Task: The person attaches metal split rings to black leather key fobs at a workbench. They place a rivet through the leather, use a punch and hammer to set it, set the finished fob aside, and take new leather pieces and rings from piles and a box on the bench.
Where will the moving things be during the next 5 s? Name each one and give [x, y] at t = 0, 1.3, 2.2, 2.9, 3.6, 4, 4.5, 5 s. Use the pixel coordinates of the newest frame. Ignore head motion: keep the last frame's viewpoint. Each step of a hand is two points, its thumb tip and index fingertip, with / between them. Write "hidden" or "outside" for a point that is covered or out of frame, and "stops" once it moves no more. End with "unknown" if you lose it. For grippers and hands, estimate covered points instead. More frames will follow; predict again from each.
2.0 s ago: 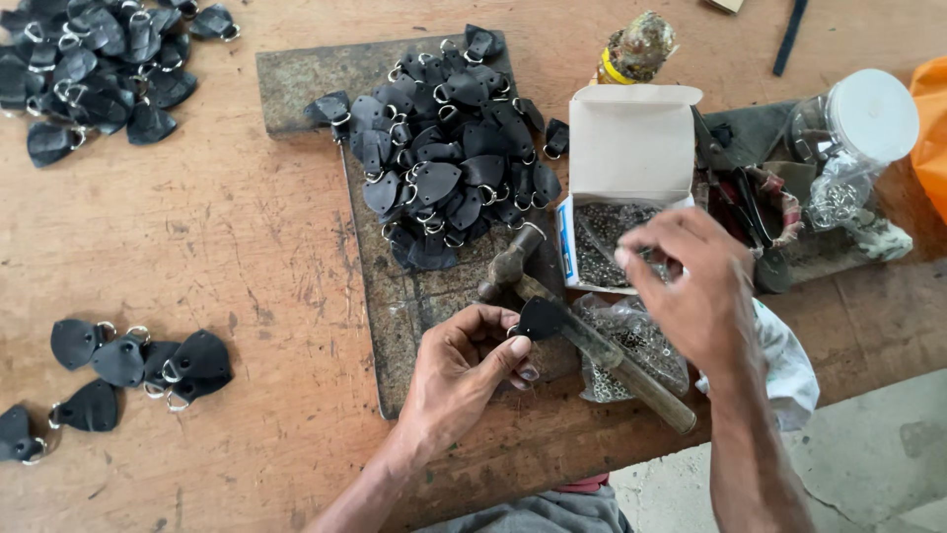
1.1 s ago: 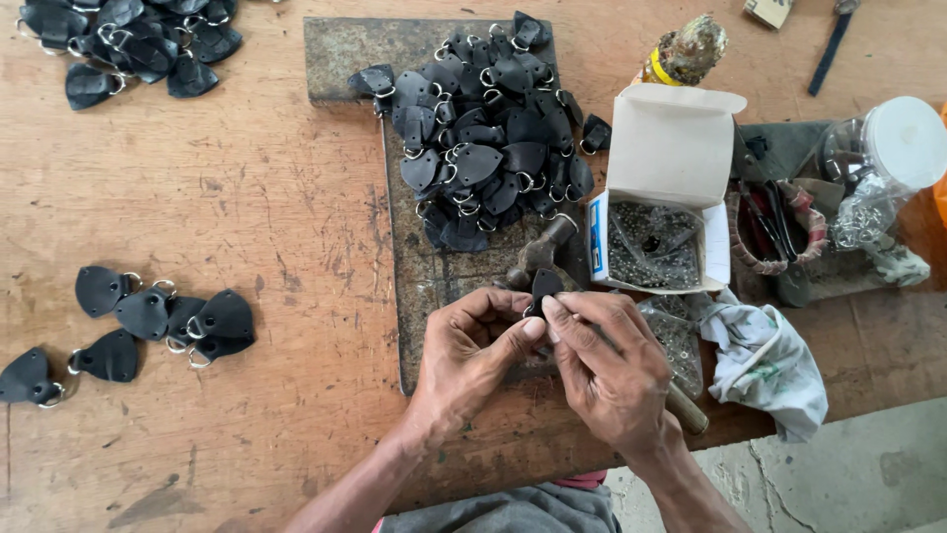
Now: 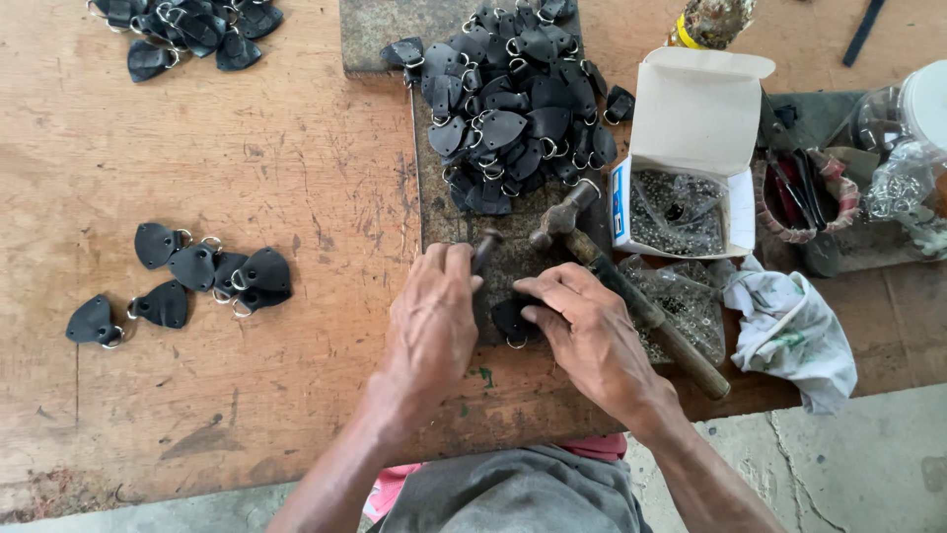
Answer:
ball-peen hammer with wooden handle: [624, 289] [624, 289] [647, 293] [903, 465] [632, 292] stops
steel rivet punch: [482, 256] [513, 302] [538, 324] [551, 331] [495, 282] [525, 283] [559, 293] [565, 300]
black leather key fob with ring: [513, 317] [526, 335] [526, 346] [526, 346] [526, 346] [545, 366] [545, 340] [466, 310]
left hand: [472, 277]/[466, 258] [523, 325]/[517, 308] [504, 342]/[529, 310] [529, 344]/[536, 322] [514, 295]/[495, 301] [514, 279]/[504, 265] [533, 311]/[540, 295] [484, 317]/[489, 288]
right hand: [529, 316]/[516, 284] [514, 367]/[540, 284] [597, 258]/[617, 235] [839, 423]/[821, 427] [578, 321]/[579, 271] [566, 370]/[570, 367] [574, 359]/[569, 353] [542, 340]/[549, 326]

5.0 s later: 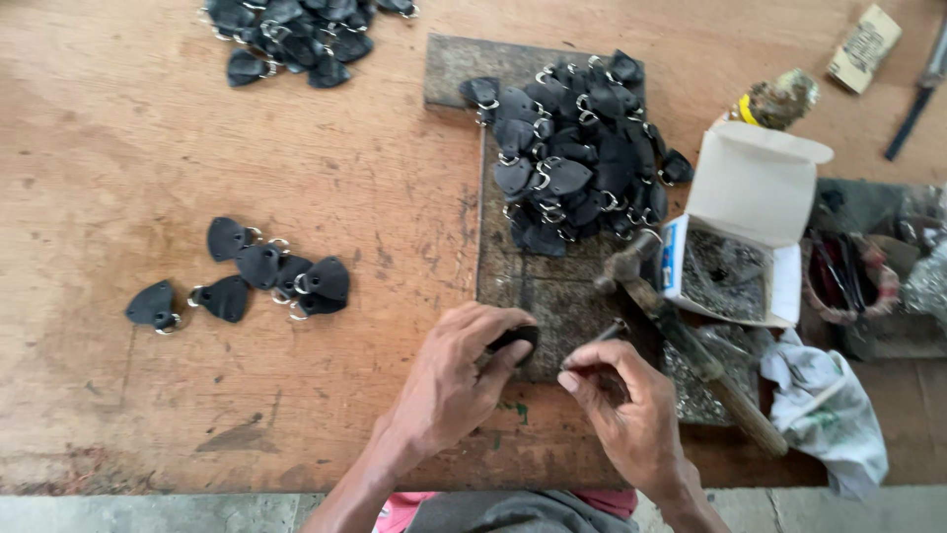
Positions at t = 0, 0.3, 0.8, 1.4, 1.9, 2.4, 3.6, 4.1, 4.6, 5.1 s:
steel rivet punch: [596, 342] [584, 331] [590, 344] [567, 331] hidden hidden hidden hidden hidden hidden
black leather key fob with ring: [513, 341] [304, 295] stops
black leather key fob with ring: hidden hidden hidden [545, 230] [601, 332] [600, 339] [598, 320] [604, 318] [613, 317] [622, 326]
left hand: [520, 348]/[529, 321] [421, 341]/[440, 306] [462, 300]/[462, 269] [524, 253]/[541, 225] [611, 350]/[610, 327] [594, 352]/[598, 317] [583, 332]/[589, 310] [584, 328]/[584, 312] [594, 335]/[595, 318] [599, 343]/[605, 329]
right hand: [568, 377]/[575, 364] [567, 374]/[573, 362] [583, 366]/[593, 359] [576, 383]/[582, 373] [671, 397]/[682, 370] [689, 382]/[690, 367] [702, 381]/[695, 369] [635, 357]/[649, 349] [609, 337]/[621, 329] [607, 330]/[626, 299]

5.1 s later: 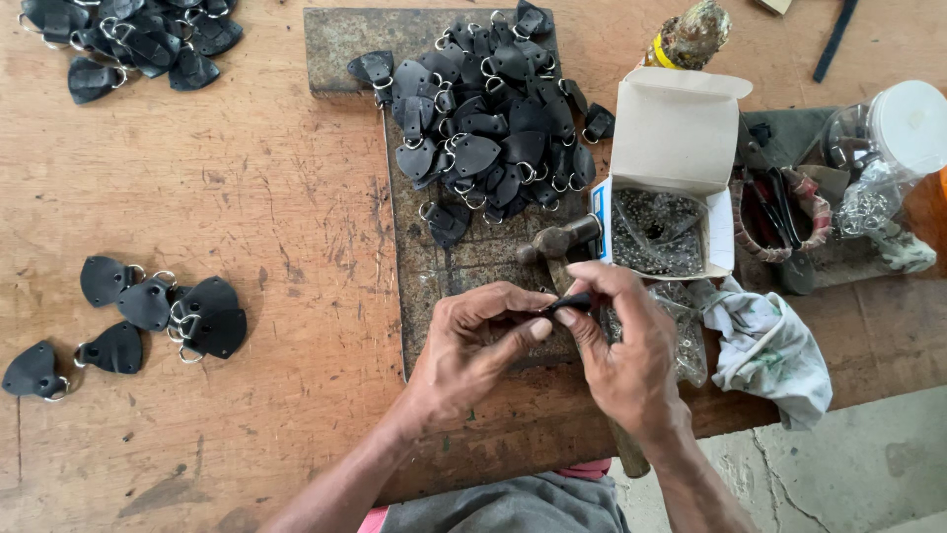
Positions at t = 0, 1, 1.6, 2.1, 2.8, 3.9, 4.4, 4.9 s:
black leather key fob with ring: [570, 303] [523, 301] [536, 282] [537, 278] [536, 277] [536, 270] [540, 278] [537, 285]
left hand: [545, 327]/[551, 310] [513, 320]/[512, 314] [518, 307]/[521, 291] [520, 303]/[522, 287] [523, 301]/[523, 284] [534, 303]/[533, 289] [537, 310]/[536, 296] [536, 307]/[526, 295]
right hand: [559, 307]/[572, 274] [657, 249]/[656, 245] [658, 245]/[655, 239] [649, 241]/[652, 226] [673, 212]/[677, 213] [544, 295]/[547, 285] [553, 297]/[552, 287] [550, 294]/[555, 278]

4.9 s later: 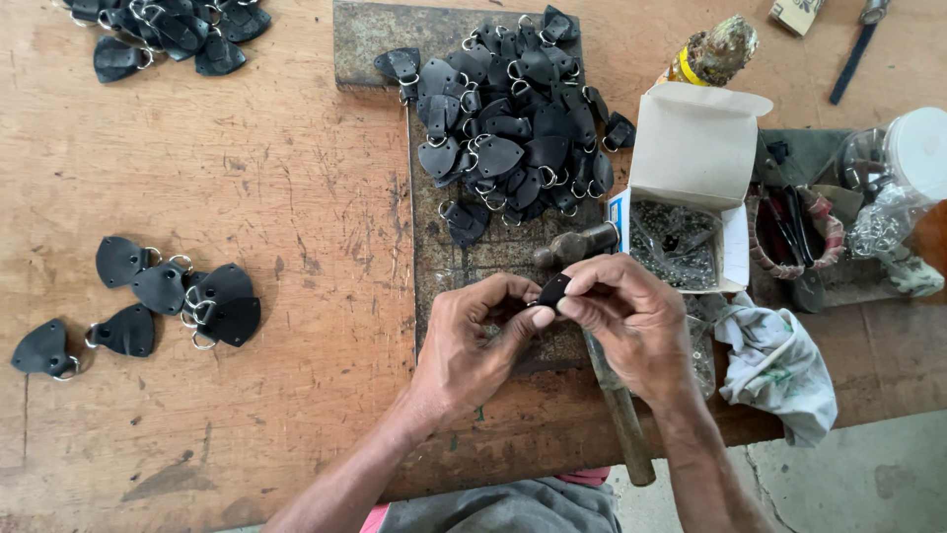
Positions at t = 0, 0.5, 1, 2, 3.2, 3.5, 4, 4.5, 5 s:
ball-peen hammer with wooden handle: [605, 361] [605, 361] [605, 361] [605, 361] [602, 338] [642, 354] outside [641, 334] [616, 323]
steel rivet punch: hidden [551, 313] [416, 325] [480, 337] [513, 375] [512, 382] [516, 375] [473, 324] [487, 292]
black leather key fob with ring: [553, 292] [616, 301] [504, 348] [502, 372] [501, 383] [501, 383] [501, 383] [501, 383] [507, 354]
left hand: [550, 313]/[539, 301] [545, 340]/[525, 310] [436, 321]/[429, 304] [494, 353]/[485, 332] [501, 364]/[510, 343] [496, 365]/[510, 339] [512, 350]/[513, 333] [496, 313]/[475, 312] [496, 289]/[477, 285]
right hand: [562, 302]/[568, 286] [620, 295]/[618, 276] [517, 312]/[502, 290] [482, 393]/[520, 317] [558, 302]/[597, 262] [601, 307]/[608, 279] outside [594, 323]/[595, 269] [501, 377]/[508, 334]

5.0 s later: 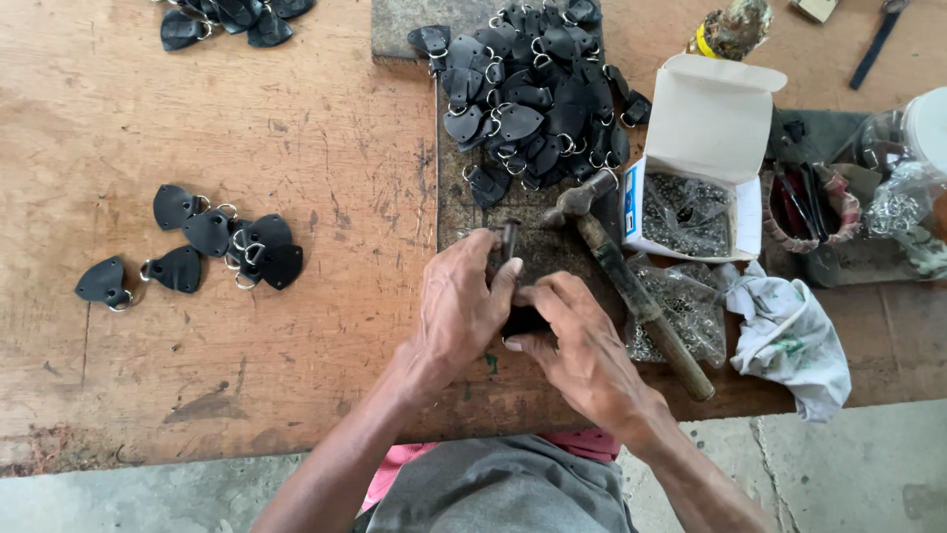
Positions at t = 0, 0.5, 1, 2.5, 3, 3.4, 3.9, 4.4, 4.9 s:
steel rivet punch: [507, 249] [539, 243] stops
black leather key fob with ring: [524, 318] [530, 344] [462, 283] [229, 286] stops
black leather key fob with ring: [488, 184] [488, 184] [488, 184] [476, 205] [480, 230] [603, 279] [605, 323] [611, 335] [612, 334]
left hand: [515, 262]/[497, 258] [495, 300]/[495, 278] [529, 325]/[530, 313] [477, 230]/[459, 191] [490, 234]/[467, 229] [579, 309]/[580, 274] [569, 329]/[582, 313] [566, 330]/[587, 329] [560, 328]/[584, 326]
right hand: [517, 349]/[525, 308] [551, 355]/[551, 351] [511, 300]/[496, 268] [688, 337]/[679, 328] [664, 327]/[667, 320] [672, 330]/[679, 322] [688, 319]/[688, 307] [611, 332]/[616, 312] [603, 328]/[610, 302]

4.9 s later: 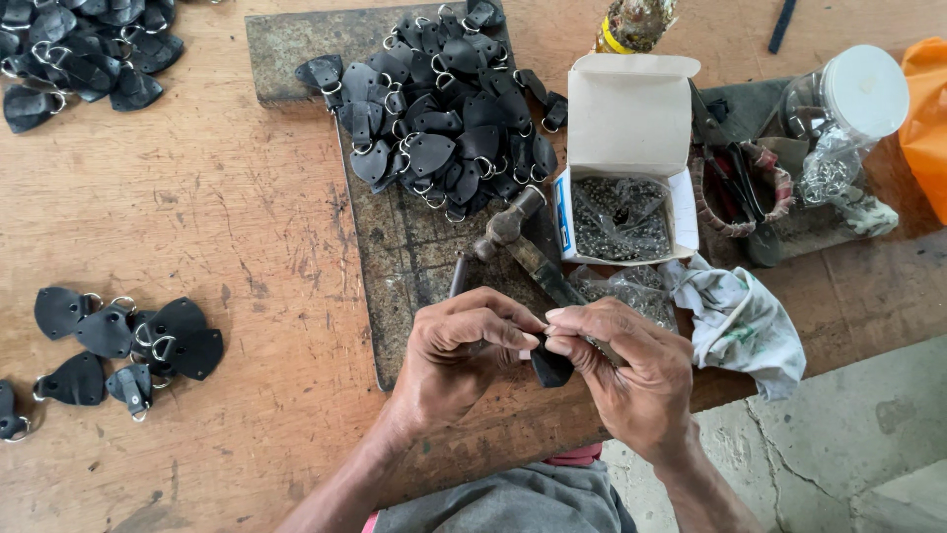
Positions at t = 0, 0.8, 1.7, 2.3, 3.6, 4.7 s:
steel rivet punch: [459, 280] [459, 280] [459, 280] [459, 280] [405, 283] [442, 329]
black leather key fob with ring: [550, 363] [545, 342] [533, 297] [528, 286] [476, 341] [477, 353]
left hand: [510, 348]/[531, 346] [534, 347]/[533, 330] [518, 327]/[516, 315] [528, 323]/[525, 311] [422, 290]/[416, 278] [466, 340]/[461, 325]
right hand: [552, 343]/[553, 317] [611, 302]/[601, 286] [632, 250]/[634, 242] [538, 307]/[539, 294] [482, 330]/[469, 299] [470, 379]/[486, 292]

